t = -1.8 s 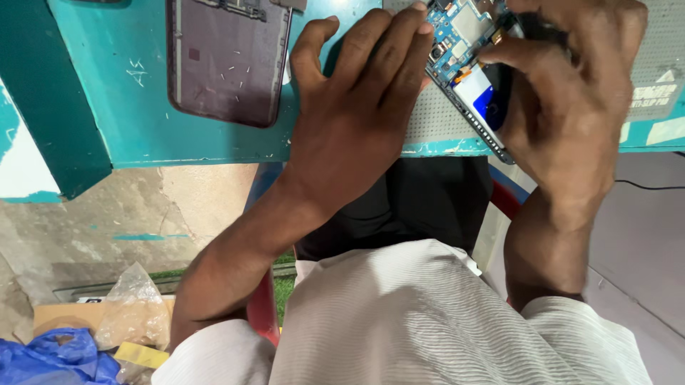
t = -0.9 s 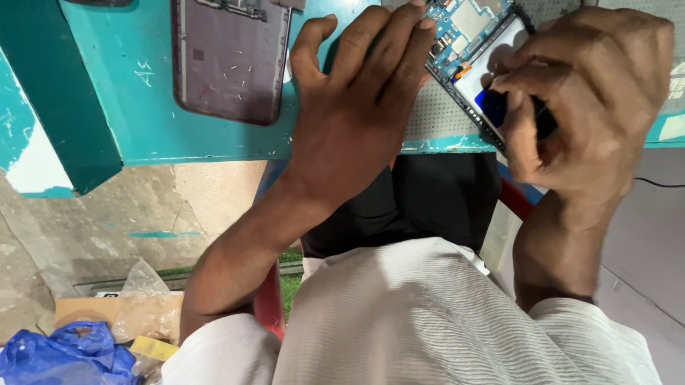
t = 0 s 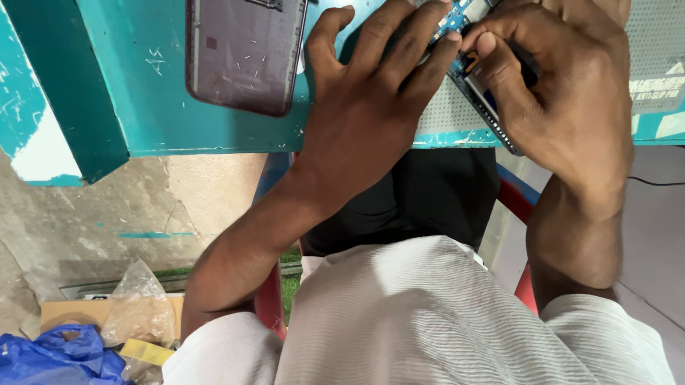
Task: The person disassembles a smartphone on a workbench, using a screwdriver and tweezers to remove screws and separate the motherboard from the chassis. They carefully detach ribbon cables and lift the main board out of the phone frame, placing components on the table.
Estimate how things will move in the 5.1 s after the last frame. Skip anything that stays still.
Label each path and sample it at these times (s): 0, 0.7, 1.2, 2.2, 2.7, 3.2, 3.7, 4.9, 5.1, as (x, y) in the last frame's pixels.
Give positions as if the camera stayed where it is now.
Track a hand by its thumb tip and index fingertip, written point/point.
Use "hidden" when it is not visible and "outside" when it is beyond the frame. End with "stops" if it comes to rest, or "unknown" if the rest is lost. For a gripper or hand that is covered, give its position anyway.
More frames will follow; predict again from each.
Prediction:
opened smartphone with exposed board and battery: (479, 62) (473, 62) (470, 61) (525, 64) (527, 57) (516, 55) (505, 48) (467, 105) (468, 100)
left hand: (414, 70)/(446, 34) (419, 69)/(445, 31) (434, 69)/(446, 29) (447, 72)/(472, 56) (466, 67)/(477, 48) (259, 79)/(258, 67) (212, 97)/(202, 77) (342, 65)/(512, 13) (355, 65)/(492, 45)
right hand: (486, 40)/(483, 40) (488, 22)/(489, 50) (489, 20)/(483, 41) (574, 45)/(592, 11) (585, 41)/(603, 7) (574, 37)/(594, 4) (556, 37)/(572, 12) (420, 158)/(497, 110) (426, 145)/(465, 111)

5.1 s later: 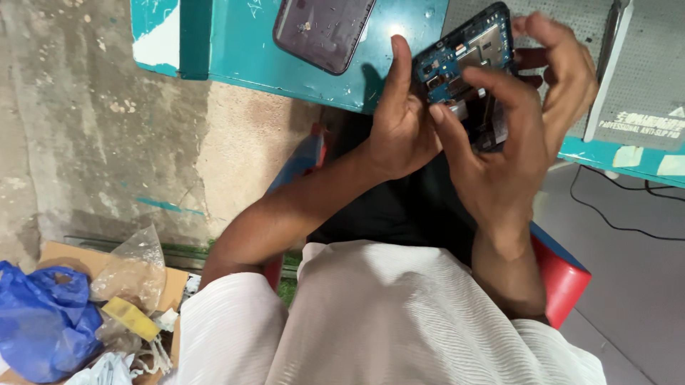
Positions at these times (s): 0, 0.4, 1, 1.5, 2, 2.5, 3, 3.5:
opened smartphone with exposed board and battery: (471, 81) (469, 86) (460, 103) (458, 105) (455, 105) (457, 103) (455, 103) (462, 99)
left hand: (390, 44)/(493, 47) (414, 54)/(461, 74) (419, 55)/(471, 80) (417, 53)/(477, 69) (425, 51)/(478, 71) (424, 52)/(482, 61) (422, 46)/(472, 73) (414, 44)/(474, 42)
right hand: (433, 117)/(468, 83) (437, 113)/(450, 86) (453, 88)/(465, 67) (457, 83)/(462, 67) (476, 93)/(479, 77) (484, 87)/(482, 75) (480, 89)/(480, 80) (456, 80)/(458, 57)

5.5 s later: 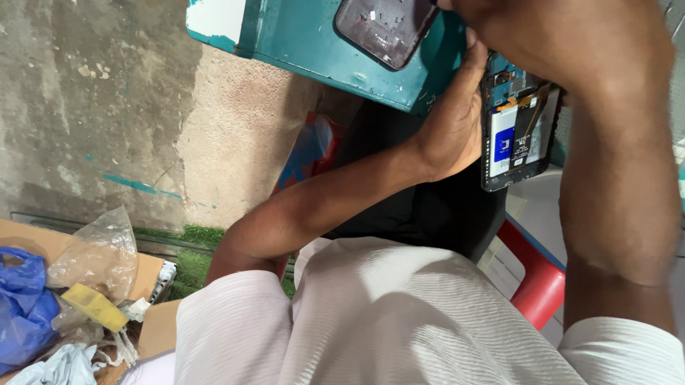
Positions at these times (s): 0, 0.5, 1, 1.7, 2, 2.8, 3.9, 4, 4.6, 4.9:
opened smartphone with exposed board and battery: (520, 105) (513, 103) (517, 108) (519, 114) (521, 116) (512, 116) (518, 122) (520, 121) (518, 120) (523, 118)
metal tweezers: hidden hidden (669, 104) (669, 104) (669, 104) (648, 197) (638, 156) (630, 140) (656, 140) (640, 103)
left hand: (468, 48)/(526, 32) (450, 44)/(533, 74) (452, 45)/(552, 65) (540, 142)/(561, 66) (541, 141)/(559, 72) (533, 152)/(550, 69) (518, 165)/(537, 116) (516, 165)/(527, 131) (519, 161)/(527, 133) (525, 157)/(544, 119)

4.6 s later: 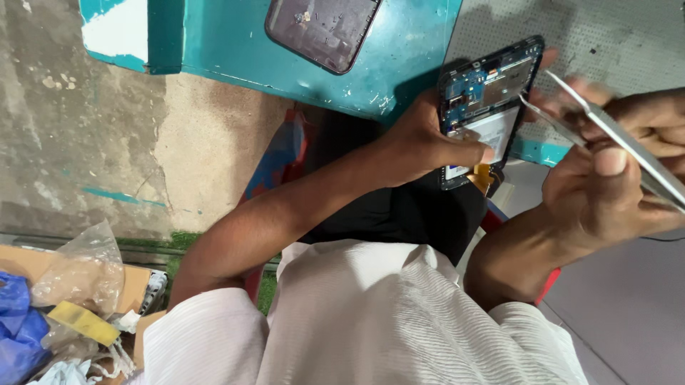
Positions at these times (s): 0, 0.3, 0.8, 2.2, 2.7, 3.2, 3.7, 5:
metal tweezers: (621, 141) (601, 102) (602, 93) (581, 58) (616, 111) (608, 178) (603, 179) (678, 191)
left hand: (487, 158)/(496, 126) (491, 155)/(512, 111) (491, 154)/(510, 107) (490, 148)/(507, 119) (494, 150)/(507, 116) (506, 155)/(542, 94) (503, 155)/(533, 103) (490, 138)/(529, 95)
right hand: (599, 120)/(608, 112) (590, 93)/(624, 86) (565, 81)/(626, 75) (592, 43)/(583, 53) (601, 101)/(629, 88) (563, 139)/(615, 152) (558, 136)/(598, 148) outside/(624, 163)

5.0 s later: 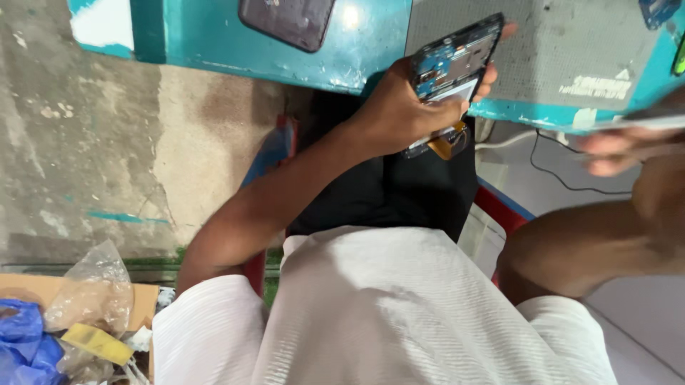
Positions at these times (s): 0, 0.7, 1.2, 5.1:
opened smartphone with exposed board and battery: (452, 88) (450, 114) (459, 141) (454, 125)
metal tweezers: (648, 124) (618, 118) (625, 176) hidden
left hand: (464, 106)/(492, 59) (475, 144)/(503, 65) (483, 174)/(508, 113) (482, 163)/(502, 91)
right hand: (655, 122)/(595, 111) (629, 131)/(602, 125) (607, 165)/(647, 162) unknown

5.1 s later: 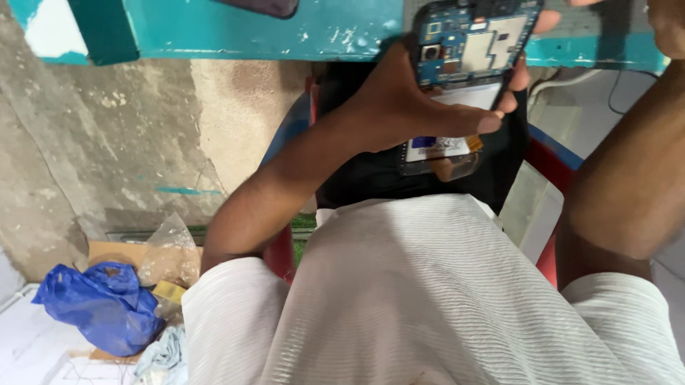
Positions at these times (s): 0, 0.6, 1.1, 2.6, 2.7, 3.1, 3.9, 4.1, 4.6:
opened smartphone with exposed board and battery: (462, 83) (469, 84) (465, 86) (436, 41) (445, 37) (481, 5) (513, 1) outside outside
left hand: (499, 128)/(525, 29) (503, 130)/(523, 73) (494, 132)/(511, 79) (436, 101)/outside (445, 116)/outside (479, 102)/outside (438, 71)/outside (435, 67)/outside (441, 75)/outside

